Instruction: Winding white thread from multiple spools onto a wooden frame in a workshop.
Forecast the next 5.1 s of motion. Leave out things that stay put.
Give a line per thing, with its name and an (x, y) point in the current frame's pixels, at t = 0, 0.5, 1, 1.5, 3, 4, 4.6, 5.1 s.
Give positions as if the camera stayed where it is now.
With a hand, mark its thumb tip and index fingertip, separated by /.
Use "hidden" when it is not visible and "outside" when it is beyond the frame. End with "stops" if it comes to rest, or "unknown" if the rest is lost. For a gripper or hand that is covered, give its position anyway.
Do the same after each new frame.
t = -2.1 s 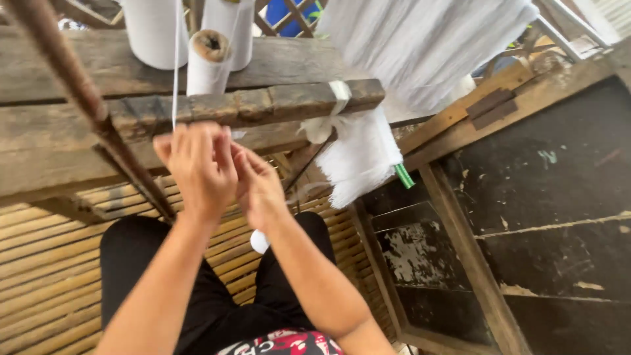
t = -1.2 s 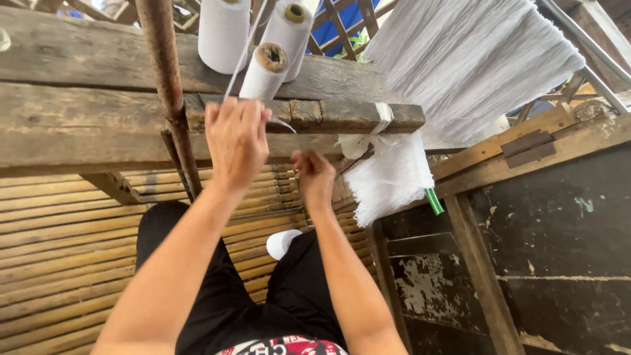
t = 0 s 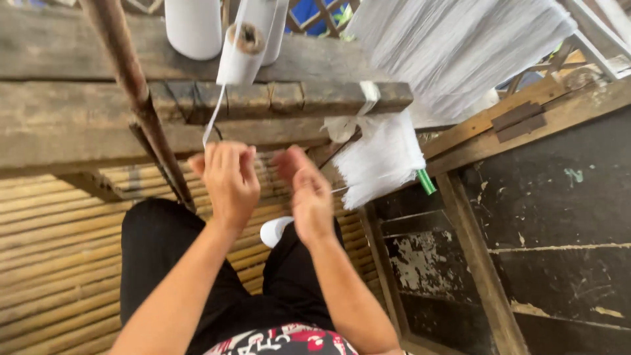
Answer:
white thread strand: (208, 132) (266, 118) (220, 110) (263, 165) (291, 175) (245, 145) (272, 107) (237, 153)
left hand: (250, 148)/(249, 158) (227, 79)/(219, 94) (253, 124)/(247, 137) (196, 145)/(206, 159) (220, 159)/(218, 172) (279, 176)/(279, 190) (235, 80)/(227, 95) (270, 182)/(276, 192)
right hand: (299, 168)/(289, 150) (295, 142)/(292, 141) (260, 156)/(250, 142) (429, 198)/(437, 193) (417, 192)/(422, 198) (287, 174)/(286, 174) (309, 115)/(301, 113) (286, 179)/(283, 179)

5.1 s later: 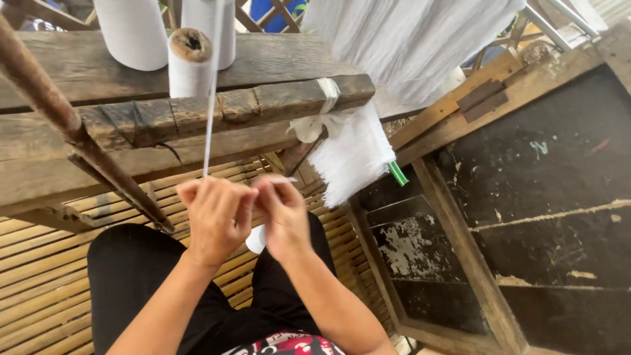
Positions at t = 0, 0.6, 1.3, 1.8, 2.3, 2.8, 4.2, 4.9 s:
white thread strand: (206, 163) (218, 114) (235, 137) (189, 170) (245, 121) (239, 200) (215, 105) (240, 131)
left hand: (243, 189)/(251, 199) (187, 90)/(181, 107) (168, 114)/(163, 130) (230, 186)/(225, 197) (190, 90)/(185, 108) (192, 197)/(196, 202) (191, 90)/(187, 107) (185, 103)/(179, 117)
right hand: (261, 184)/(258, 184) (257, 124)/(242, 134) (450, 102)/(443, 114) (239, 193)/(237, 183) (331, 105)/(300, 115) (305, 208)/(314, 210) (255, 137)/(248, 138) (428, 151)/(379, 113)

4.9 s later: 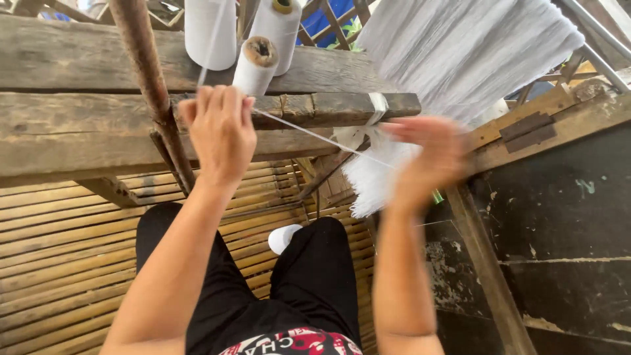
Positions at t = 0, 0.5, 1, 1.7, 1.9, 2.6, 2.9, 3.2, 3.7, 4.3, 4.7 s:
white thread strand: (296, 126) (231, 159) (265, 164) (275, 114) (210, 93) (303, 142) (270, 110) (242, 114) (293, 151) (245, 162) (302, 136)
left hand: (251, 96)/(243, 107) (265, 179)/(264, 187) (297, 189)/(289, 200) (257, 98)/(249, 110) (257, 103)/(252, 119) (236, 117)/(240, 126) (264, 89)/(255, 101) (284, 133)/(282, 145) (235, 126)/(231, 137) (273, 183)/(271, 191) (254, 106)/(247, 118)
right hand: (475, 167)/(428, 126) (310, 202)/(302, 197) (304, 193)/(298, 194) (287, 153)/(282, 155) (263, 157)/(257, 151) (521, 149)/(508, 152) (303, 142)/(296, 146) (287, 146)/(277, 140) (480, 173)/(483, 178) (308, 197)/(310, 194) (489, 126)/(481, 139)

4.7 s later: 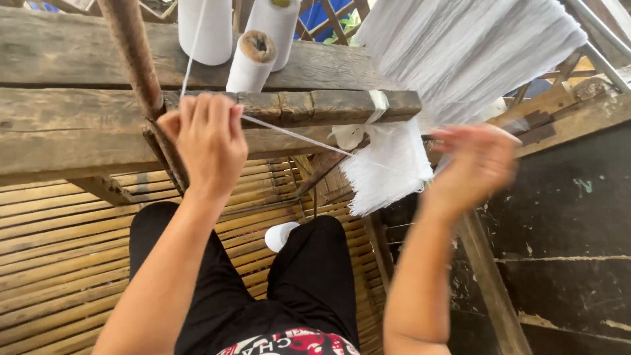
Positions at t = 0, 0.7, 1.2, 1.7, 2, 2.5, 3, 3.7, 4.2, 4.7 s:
white thread strand: (291, 133) (293, 173) (226, 109) (281, 141) (272, 124) (251, 160) (288, 122) (304, 194) (279, 121) (292, 183)
left hand: (240, 101)/(233, 114) (213, 149)/(214, 158) (268, 127)/(260, 138) (219, 114)/(213, 126) (256, 100)/(247, 116) (287, 187)/(283, 196) (250, 91)/(242, 105) (268, 182)/(271, 190) (258, 94)/(250, 107) (211, 157)/(209, 166)
right hand: (483, 123)/(474, 136) (439, 200)/(428, 207) (267, 153)/(263, 153) (492, 144)/(483, 151) (294, 150)/(289, 148) (310, 194)/(309, 193) (355, 118)/(346, 128) (355, 203)/(361, 208) (297, 142)/(292, 145) (390, 207)/(393, 217)

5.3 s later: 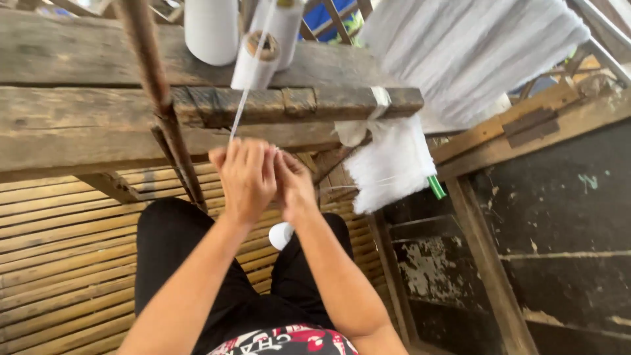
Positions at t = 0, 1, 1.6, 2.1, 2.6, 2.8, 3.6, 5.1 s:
white thread strand: (236, 126) (244, 162) (281, 115) (225, 148) (288, 174) (286, 132) (267, 159) (303, 130)
left hand: (274, 147)/(267, 156) (279, 183)/(271, 192) (268, 94)/(259, 106) (273, 162)/(270, 173) (219, 151)/(217, 161) (220, 105)/(221, 118) (300, 187)/(298, 197) (253, 99)/(247, 110)
right hand: (275, 152)/(267, 150) (297, 181)/(291, 184) (301, 140)/(292, 139) (279, 194)/(267, 188) (426, 203)/(432, 201) (513, 129)/(501, 135) (326, 189)/(326, 190) (473, 122)/(447, 127)

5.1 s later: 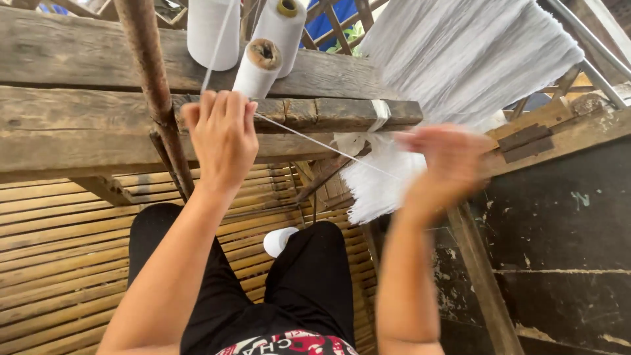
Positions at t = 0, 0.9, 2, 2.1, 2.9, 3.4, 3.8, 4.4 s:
white thread strand: (301, 134) (278, 153) (300, 137) (296, 121) (294, 163) (281, 115) (302, 189) (274, 102)
left hand: (252, 102)/(245, 113) (224, 129)/(220, 141) (254, 107)/(247, 119) (260, 92)/(252, 104) (244, 143)/(242, 154) (269, 97)/(262, 110) (263, 174)/(266, 184) (261, 94)/(252, 107)
right hand: (467, 133)/(441, 137) (488, 179)/(479, 183) (500, 141)/(481, 149) (347, 133)/(331, 140) (451, 179)/(452, 183) (295, 150)/(288, 151) (367, 202)/(372, 207) (294, 149)/(289, 152)

